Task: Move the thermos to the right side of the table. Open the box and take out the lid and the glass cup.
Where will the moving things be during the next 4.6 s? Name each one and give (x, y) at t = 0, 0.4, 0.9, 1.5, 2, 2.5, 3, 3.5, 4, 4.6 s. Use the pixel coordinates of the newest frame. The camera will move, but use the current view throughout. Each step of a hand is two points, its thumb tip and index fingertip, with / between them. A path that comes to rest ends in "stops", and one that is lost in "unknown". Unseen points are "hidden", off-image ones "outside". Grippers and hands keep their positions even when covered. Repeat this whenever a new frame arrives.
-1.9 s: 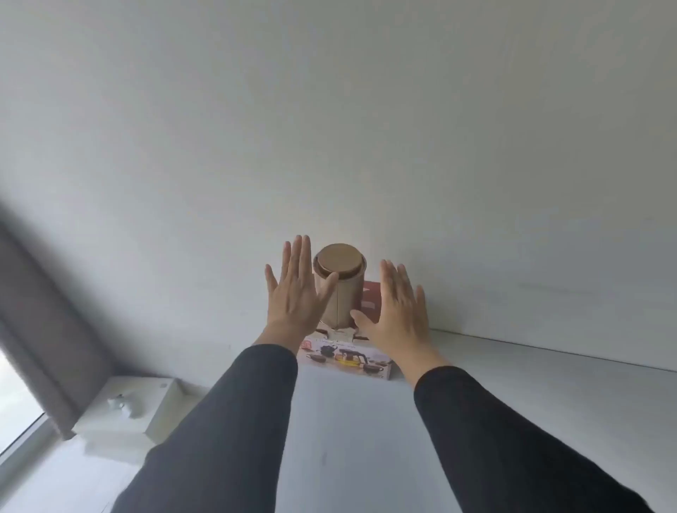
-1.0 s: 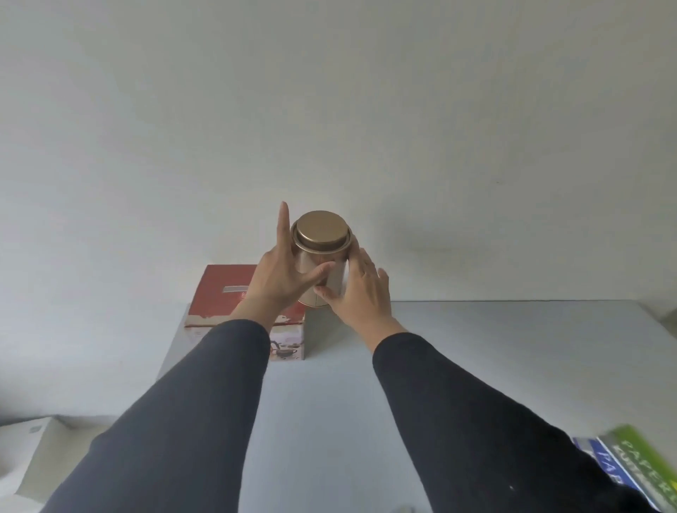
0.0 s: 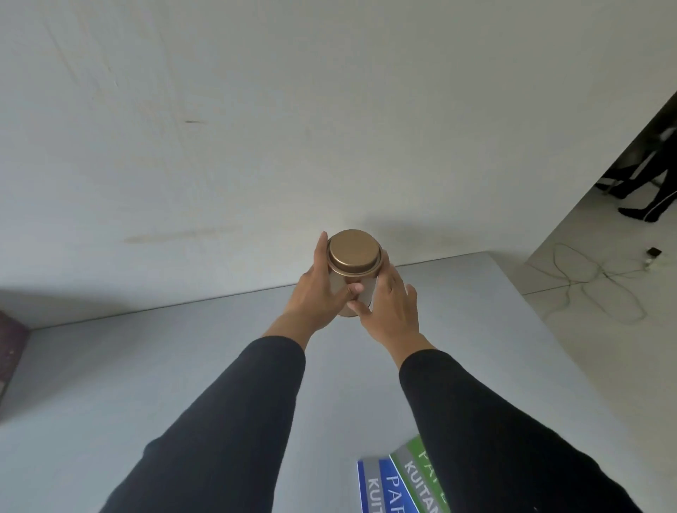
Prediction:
red printed cardboard box: (8, 354) (8, 354) (8, 354) (8, 354) (8, 354) (8, 354) (28, 340) stops
left hand: (360, 281)/(322, 230) (363, 278)/(337, 240) (363, 287)/(326, 243) (192, 342)/(135, 280) outside outside outside outside outside outside
right hand: (352, 295)/(385, 250) (360, 291)/(389, 250) (357, 291)/(390, 256) (248, 345)/(306, 291) outside outside outside outside outside outside

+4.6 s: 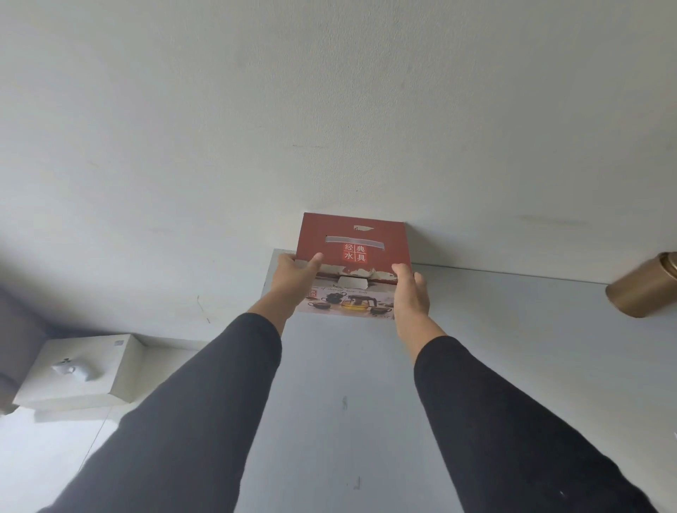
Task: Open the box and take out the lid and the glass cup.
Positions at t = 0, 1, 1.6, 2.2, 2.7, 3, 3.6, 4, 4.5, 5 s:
red printed cardboard box: (352, 264) (364, 330) (356, 325) (349, 321) (349, 326) (353, 328) (352, 324) stops
round wooden lids: hidden hidden hidden hidden hidden (383, 315) (383, 315) (383, 315) (384, 305) (384, 299)
left hand: (320, 252)/(301, 258) (288, 293)/(305, 326) (314, 264)/(316, 264) (321, 270)/(319, 253) (326, 306)/(304, 273) (310, 299)/(299, 270) (292, 320)/(298, 304) (306, 309)/(300, 293) (332, 336)/(350, 326) (342, 345)/(346, 329)
right hand: (394, 265)/(405, 272) (451, 310)/(431, 331) (386, 283)/(393, 277) (381, 292)/(390, 275) (332, 328)/(340, 324) (412, 304)/(422, 310) (403, 348)/(431, 337) (380, 347)/(392, 295) (378, 328)/(386, 288) (386, 313)/(389, 286)

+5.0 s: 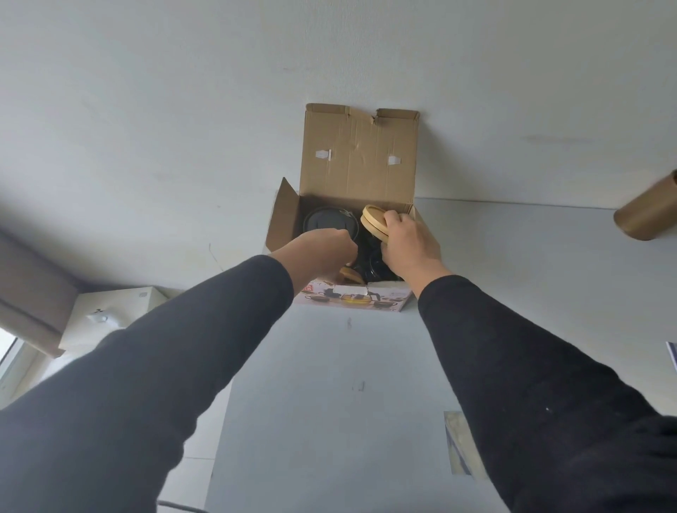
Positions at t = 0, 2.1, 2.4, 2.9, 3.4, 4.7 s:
round wooden lids: (381, 223) (566, 230) (573, 231) (568, 235) (571, 237) (572, 240)
round wooden lids: (348, 275) (499, 231) (505, 232) (508, 233) (515, 234) (514, 233)
glass cup with black handle: hidden (359, 276) (359, 276) (359, 276) (359, 276) (389, 264)
left hand: (342, 270)/(347, 257) (486, 220)/(479, 224) (520, 222)/(488, 206) (530, 248)/(506, 214) (537, 248)/(519, 213) (381, 280)/(343, 226)
right hand: (385, 239)/(387, 213) (564, 256)/(557, 231) (556, 254)/(567, 235) (551, 250)/(554, 216) (554, 251)/(555, 217) (383, 259)/(402, 241)

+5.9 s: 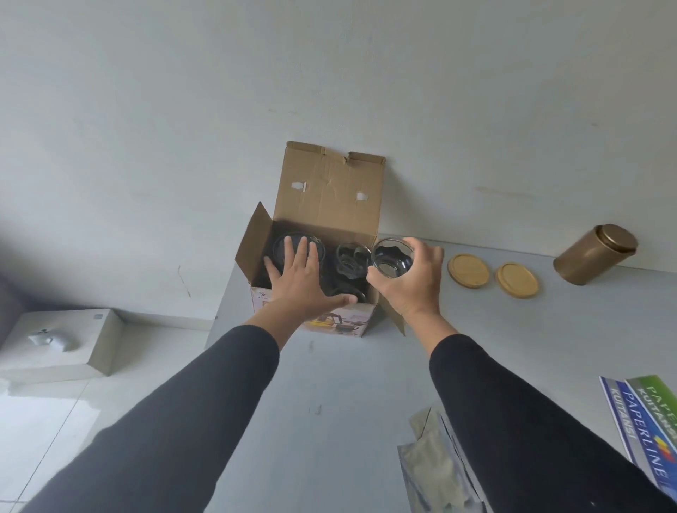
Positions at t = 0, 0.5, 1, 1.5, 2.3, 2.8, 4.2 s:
glass cup with black handle: (392, 259) (510, 296) (533, 317) (537, 314) stops
glass cup with black handle: (353, 260) (353, 260) (353, 260) (353, 260) (353, 260) (348, 255) (487, 307)
left hand: (355, 296)/(312, 239) (467, 340)/(431, 282) (474, 351)/(424, 308) (474, 350)/(424, 305) (383, 384)/(358, 337) (375, 387)/(355, 338) (415, 382)/(363, 334)
right hand: (368, 269)/(401, 240) (484, 296)/(523, 283) (512, 318)/(543, 311) (518, 317)/(554, 303) (364, 277)/(376, 256) (332, 274)/(362, 237) (461, 310)/(492, 302)

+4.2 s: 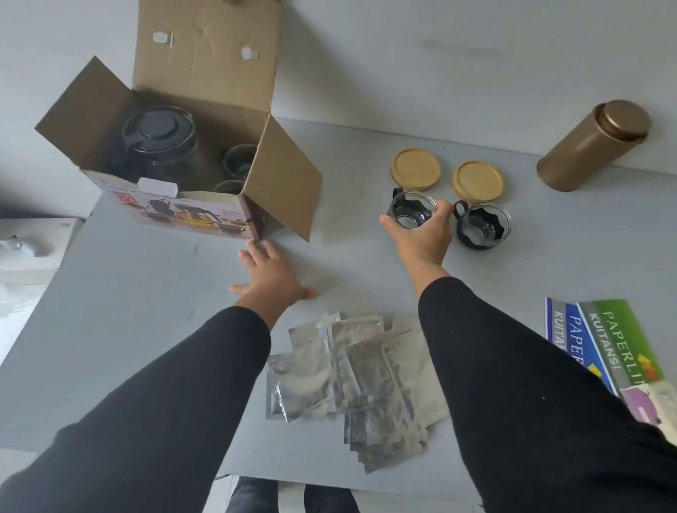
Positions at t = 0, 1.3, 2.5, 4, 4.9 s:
glass cup with black handle: (240, 161) (240, 161) (231, 144) (488, 276) (489, 275)
left hand: (313, 293)/(262, 239) (202, 167)/(166, 125) (206, 177)/(168, 136) (350, 298)/(325, 254) (277, 228)/(269, 205)
right hand: (381, 214)/(426, 206) (225, 151)/(236, 132) (215, 157)/(250, 121) (464, 280)/(507, 267) (373, 227)/(410, 204)

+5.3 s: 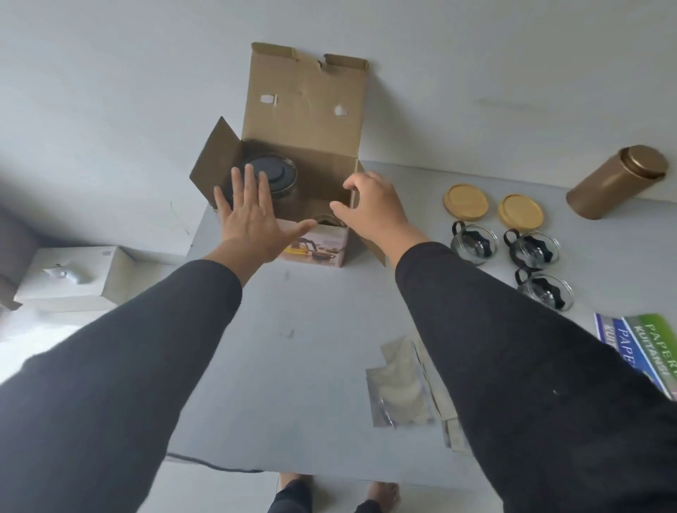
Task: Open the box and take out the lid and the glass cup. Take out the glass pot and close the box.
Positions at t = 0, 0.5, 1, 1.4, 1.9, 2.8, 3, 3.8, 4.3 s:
glass cup with black handle: (328, 221) (328, 221) (317, 221) (320, 213) (346, 174) (489, 293) (485, 293) (482, 293) hidden
left hand: (313, 217)/(260, 171) (314, 222)/(267, 171) (317, 220)/(268, 171) (320, 222)/(271, 173) (320, 222)/(268, 175) (394, 323)/(365, 276) (390, 323)/(362, 278) (391, 322)/(364, 281) (332, 216)/(319, 210)
right hand: (334, 201)/(346, 187) (336, 223)/(322, 211) (334, 222)/(317, 215) (337, 226)/(313, 197) (337, 206)/(351, 155) (473, 308)/(497, 274) (470, 310)/(493, 275) (472, 289)/(500, 251) (402, 222)/(406, 203)

